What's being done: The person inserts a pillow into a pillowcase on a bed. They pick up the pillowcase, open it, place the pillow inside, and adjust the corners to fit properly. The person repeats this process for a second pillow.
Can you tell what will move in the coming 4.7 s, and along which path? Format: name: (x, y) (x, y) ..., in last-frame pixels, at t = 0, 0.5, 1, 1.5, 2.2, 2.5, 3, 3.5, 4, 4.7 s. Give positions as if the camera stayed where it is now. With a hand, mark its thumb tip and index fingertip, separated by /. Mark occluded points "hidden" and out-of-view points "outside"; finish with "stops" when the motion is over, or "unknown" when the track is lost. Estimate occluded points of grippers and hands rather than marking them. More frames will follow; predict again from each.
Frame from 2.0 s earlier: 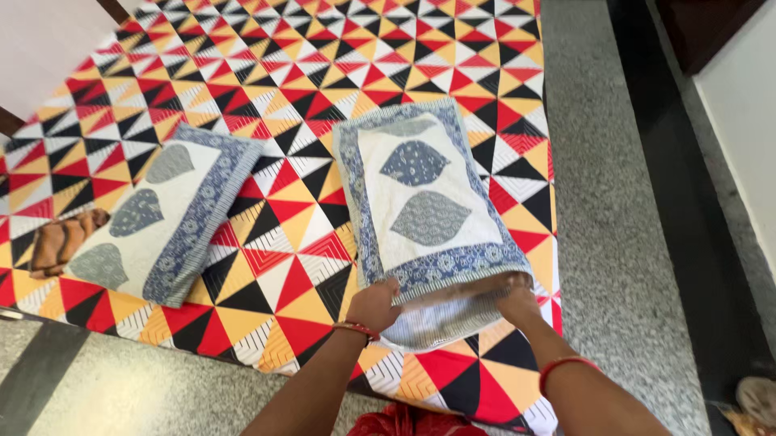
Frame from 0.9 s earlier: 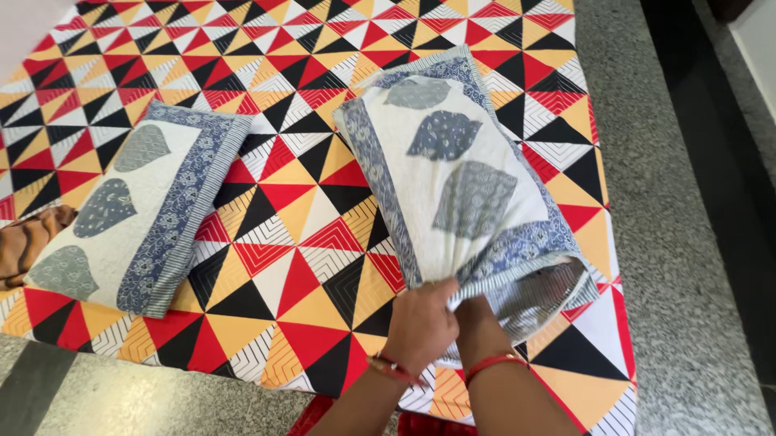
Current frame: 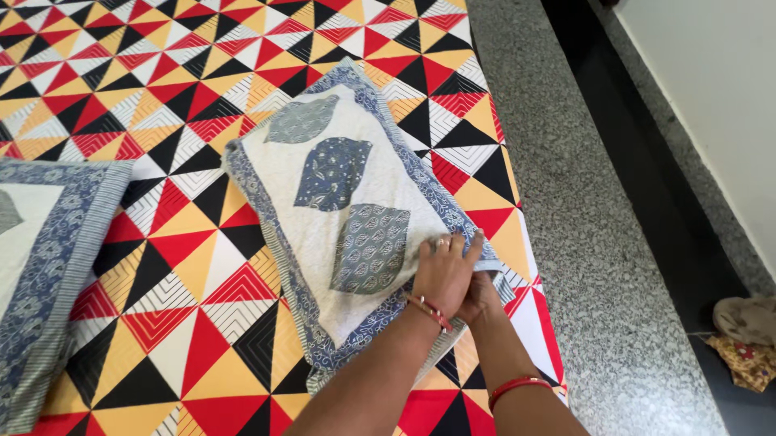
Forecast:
pillow in blue and white leaf-print pillowcase: (358, 218) (361, 223) (359, 221) (358, 207) (355, 211) (346, 230) (285, 139) (363, 161) (67, 150) outside
left hand: (464, 262)/(474, 237) (475, 267)/(486, 261) (369, 350)/(340, 295) (341, 363)/(324, 352) (363, 401)/(348, 414) (350, 386)/(355, 376) (315, 261)/(300, 244) (158, 260)/(145, 249) outside outside
right hand: (465, 260)/(447, 256) (439, 254)/(426, 254) (431, 227)/(413, 228) (383, 284)/(360, 291) (382, 336)/(358, 341) (315, 402)/(352, 385) (338, 8)/outside unknown

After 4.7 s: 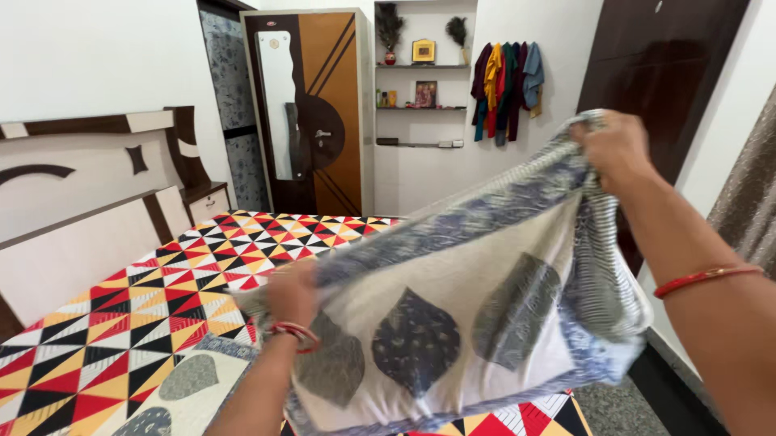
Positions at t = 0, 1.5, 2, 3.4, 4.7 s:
pillow in blue and white leaf-print pillowcase: (449, 309) (403, 308) (408, 317) (446, 326) (402, 274)
left hand: (307, 261)/(316, 258) (285, 228)/(285, 231) (296, 227)/(299, 229) (409, 201)/(407, 209) (263, 100)/(267, 103)
right hand: (568, 132)/(570, 137) (566, 161)/(563, 164) (602, 169)/(602, 171) (450, 249)/(454, 204) (588, 140)/(596, 147)

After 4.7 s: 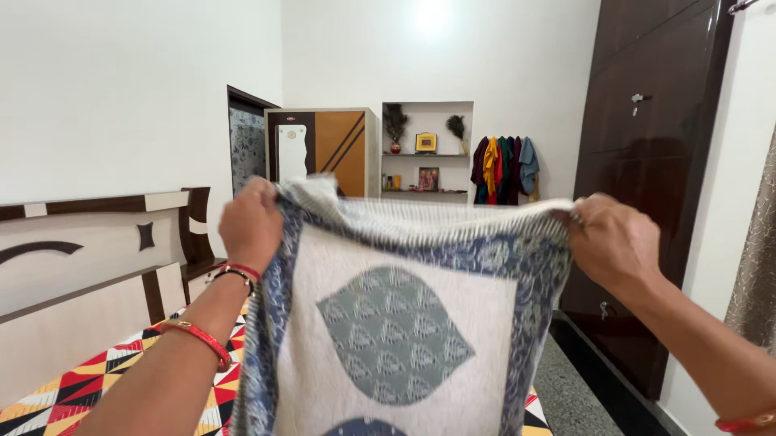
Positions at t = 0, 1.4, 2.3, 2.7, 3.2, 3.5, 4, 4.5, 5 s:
pillow in blue and white leaf-print pillowcase: (394, 351) (327, 329) outside outside outside outside outside outside outside
left hand: (264, 189)/(268, 191) (241, 220)/(248, 240) outside outside outside outside outside outside outside
right hand: (558, 219)/(568, 224) (454, 235)/(445, 233) outside outside outside outside outside outside outside

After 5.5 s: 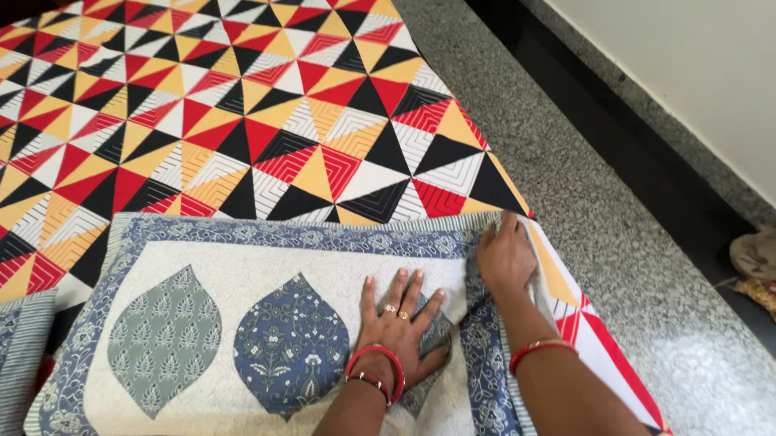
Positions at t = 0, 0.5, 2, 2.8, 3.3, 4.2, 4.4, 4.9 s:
pillow in blue and white leaf-print pillowcase: (303, 339) (308, 351) (350, 307) (304, 385) (304, 368) (305, 334) (315, 326) (323, 323)
left hand: (446, 353)/(441, 291) (427, 334)/(440, 293) (109, 418)/(110, 422) outside (273, 340)/(238, 296) (289, 363)/(272, 322) (297, 356)/(280, 315) (415, 275)/(400, 237)
right hand: (490, 225)/(508, 212) (490, 350)/(524, 318) unknown

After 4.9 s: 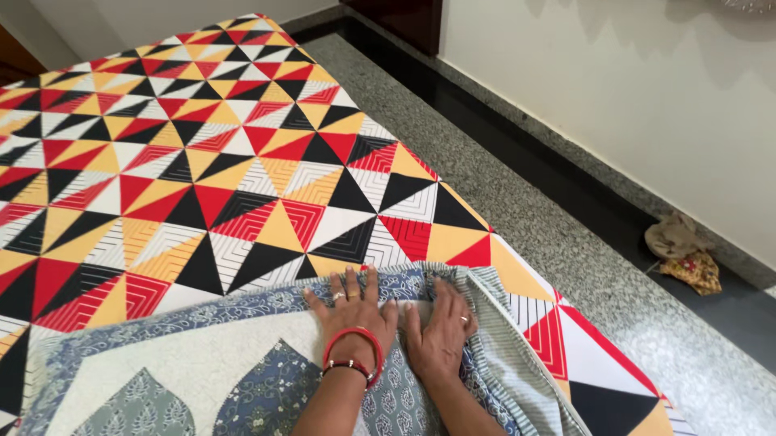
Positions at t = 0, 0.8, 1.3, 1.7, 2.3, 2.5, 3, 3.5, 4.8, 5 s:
pillow in blue and white leaf-print pillowcase: (303, 375) (308, 404) (356, 406) (356, 409) (323, 398) (312, 388) (307, 376) (301, 377) (324, 422) (334, 415)
left hand: (390, 303)/(367, 269) (420, 315)/(405, 273) (444, 316)/(417, 274) (527, 354)/(478, 309) (468, 298)/(452, 298) (442, 271)/(432, 283) (434, 265)/(438, 277) (447, 267)/(446, 282) (532, 408)/(497, 376) outside
right hand: (408, 307)/(438, 280) (472, 267)/(480, 243) outside/(564, 434) (576, 429)/outside (533, 366)/(531, 369) (509, 306)/(505, 288) (490, 305)/(474, 284) (481, 306)/(471, 283) (522, 362)/(517, 311) (553, 435)/(531, 382)

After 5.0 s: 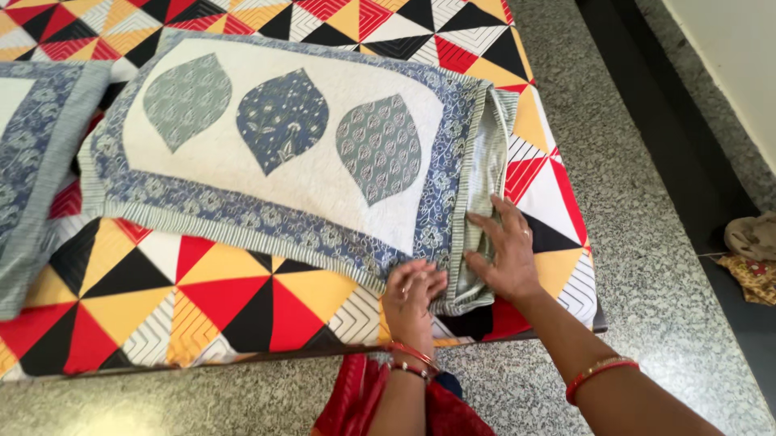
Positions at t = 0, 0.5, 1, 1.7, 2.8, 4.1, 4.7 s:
pillow in blue and white leaf-print pillowcase: (309, 151) (319, 155) (324, 157) (328, 156) (321, 144) (320, 149) (309, 154)
left hand: (424, 273)/(423, 263) (446, 298)/(452, 316) (451, 301)/(456, 305) (467, 296)/(467, 298) (473, 295)/(474, 296) (452, 306)/(465, 324) (437, 314)/(448, 308)
right hand: (467, 258)/(473, 217) (475, 316)/(470, 298) (480, 307)/(469, 282) (488, 301)/(483, 280) (489, 289)/(493, 285) (478, 314)/(484, 307) (484, 220)/(492, 217)

